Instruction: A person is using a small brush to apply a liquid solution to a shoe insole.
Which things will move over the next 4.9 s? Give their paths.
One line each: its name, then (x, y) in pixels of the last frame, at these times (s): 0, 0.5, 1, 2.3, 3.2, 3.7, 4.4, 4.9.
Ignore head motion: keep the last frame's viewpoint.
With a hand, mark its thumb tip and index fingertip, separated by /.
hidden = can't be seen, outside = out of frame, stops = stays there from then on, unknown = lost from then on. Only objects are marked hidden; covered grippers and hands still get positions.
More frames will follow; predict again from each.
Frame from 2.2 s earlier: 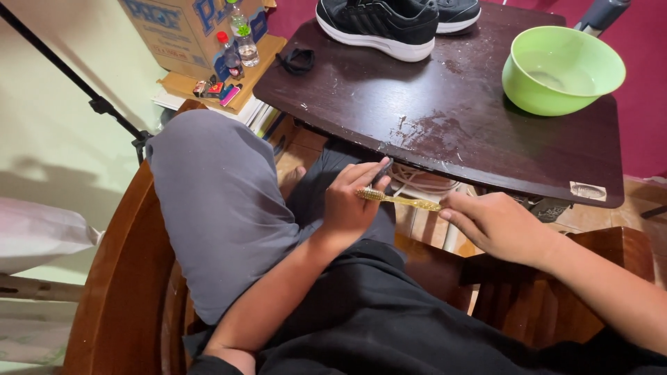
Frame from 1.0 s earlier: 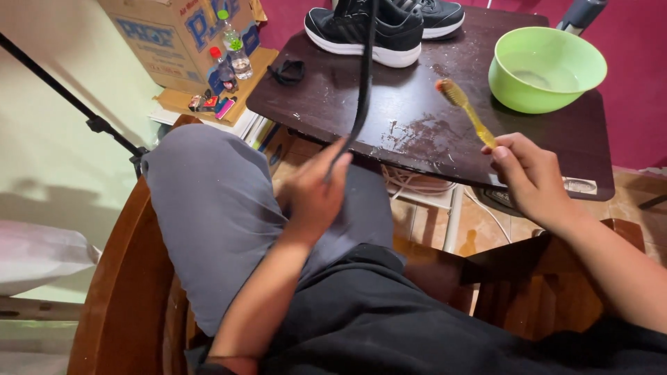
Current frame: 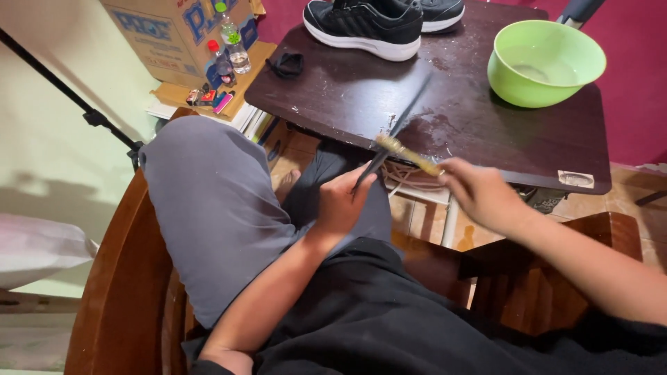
yellow toothbrush: (429, 168) (428, 167) (442, 154) (428, 175) (423, 194) (431, 171) (444, 162) (443, 164)
left hand: (373, 174)/(373, 168) (380, 175)/(369, 171) (371, 177)/(361, 179) (367, 198)/(375, 177) (367, 195)/(376, 181) (366, 199)/(371, 184) (359, 196)/(380, 164) (376, 194)/(386, 177)
right hand: (444, 184)/(436, 171) (449, 191)/(434, 173) (457, 175)/(445, 158) (450, 189)/(437, 189) (439, 198)/(437, 206) (451, 187)/(442, 182) (458, 167)/(455, 182) (462, 168)/(449, 158)

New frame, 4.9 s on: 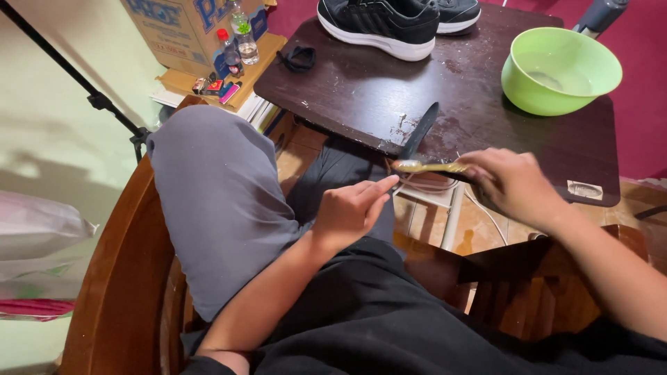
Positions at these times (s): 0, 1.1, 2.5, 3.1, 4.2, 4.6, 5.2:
yellow toothbrush: (452, 168) (478, 144) (478, 144) (476, 142) (447, 177) (443, 176) (430, 189)
black shoe insole: (409, 150) (409, 160) (409, 160) (407, 160) stops
left hand: (383, 194)/(395, 179) (378, 194)/(392, 179) (377, 195)/(389, 179) (376, 195)/(388, 179) (379, 194)/(371, 189) (381, 196)/(368, 193) (381, 197)/(365, 192)
right hand: (472, 173)/(458, 162) (499, 159)/(482, 139) (500, 161)/(483, 138) (486, 160)/(475, 137) (472, 199)/(437, 172) (464, 201)/(434, 178) (452, 208)/(422, 185)

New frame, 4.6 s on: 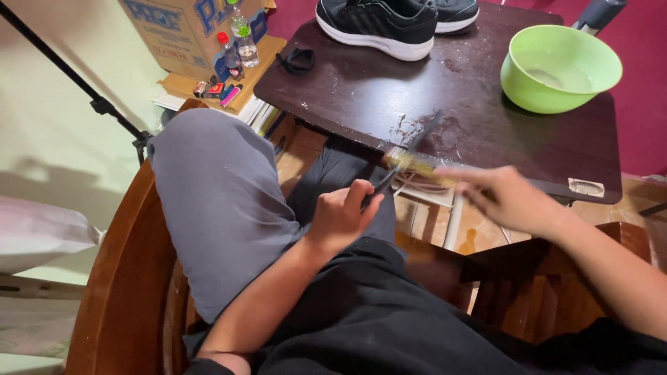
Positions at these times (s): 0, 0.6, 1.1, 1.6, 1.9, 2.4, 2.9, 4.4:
yellow toothbrush: (442, 176) (429, 189) (423, 199) (435, 181) (451, 167) (431, 183) (464, 153) (441, 166)
black shoe insole: (399, 164) (401, 162) (399, 163) (398, 161) (392, 167) (396, 162) (390, 170) (389, 178)
left hand: (380, 196)/(367, 194) (380, 197)/(364, 193) (378, 197)/(360, 185) (375, 193)/(357, 191) (377, 192)/(359, 193) (378, 195)/(360, 195) (376, 195)/(359, 196) (397, 188)/(390, 178)
right hand: (463, 200)/(433, 177) (451, 208)/(421, 185) (440, 218)/(413, 196) (460, 202)/(429, 179) (469, 187)/(448, 161) (460, 202)/(427, 189) (483, 174)/(460, 143) (462, 185)/(444, 158)

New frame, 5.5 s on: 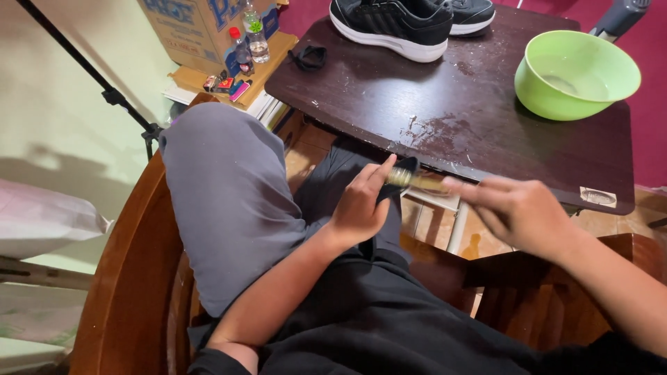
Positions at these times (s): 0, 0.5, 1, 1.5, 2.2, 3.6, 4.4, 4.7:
yellow toothbrush: (446, 187) (451, 177) (444, 178) (448, 177) (456, 171) (445, 185) stops
black shoe insole: (386, 194) (381, 189) (379, 187) (381, 189) (379, 191) (392, 217) (379, 212) (387, 210)
left hand: (379, 196)/(394, 156) (377, 194)/(391, 154) (375, 189)/(386, 153) (378, 192)/(385, 151) (390, 185)/(396, 162) (402, 211)/(402, 175) (389, 197)/(385, 177) (396, 205)/(391, 180)
right hand: (471, 204)/(447, 184) (480, 199)/(457, 175) (476, 196)/(453, 177) (475, 196)/(452, 173) (484, 194)/(461, 167) (468, 200)/(446, 180) (460, 200)/(444, 183) (456, 201)/(442, 186)

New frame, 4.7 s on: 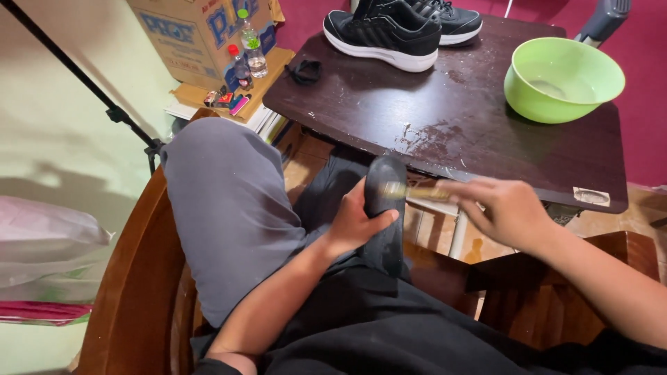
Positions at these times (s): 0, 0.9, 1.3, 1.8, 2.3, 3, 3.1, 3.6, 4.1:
yellow toothbrush: (440, 194) (439, 210) (445, 209) (444, 213) (443, 215) (450, 180) (445, 216) (446, 214) (441, 207)
left hand: (394, 211)/(388, 186) (402, 212)/(394, 195) (403, 217)/(393, 193) (402, 222)/(393, 190) (403, 223)/(393, 188) (402, 222)/(392, 187) (404, 222)/(396, 191) (403, 225)/(394, 189) (400, 219)/(391, 190)
right hand: (453, 204)/(438, 191) (458, 218)/(452, 210) (465, 218)/(459, 207) (468, 220)/(461, 209) (469, 225)/(464, 212) (472, 199)/(474, 198) (469, 231)/(464, 220) (481, 219)/(495, 230) (492, 208)/(519, 223)

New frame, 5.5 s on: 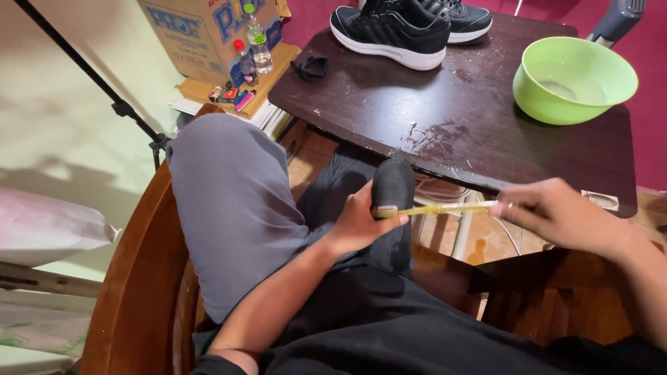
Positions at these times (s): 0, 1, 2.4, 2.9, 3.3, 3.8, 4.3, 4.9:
yellow toothbrush: (442, 209) (447, 210) (445, 207) (441, 203) (452, 216) (461, 189) (464, 194) (454, 182)
left hand: (406, 218)/(397, 189) (405, 219)/(397, 190) (406, 227)/(393, 187) (407, 230)/(382, 179) (406, 231)/(384, 179) (400, 236)/(400, 188) (395, 232)/(387, 175) (405, 226)/(385, 180)
right hand: (493, 213)/(510, 227) (501, 218)/(505, 232) (500, 220)/(526, 238) (493, 215)/(513, 231) (508, 220)/(540, 231) (521, 205)/(549, 224) (532, 214)/(531, 232) (512, 204)/(511, 219)

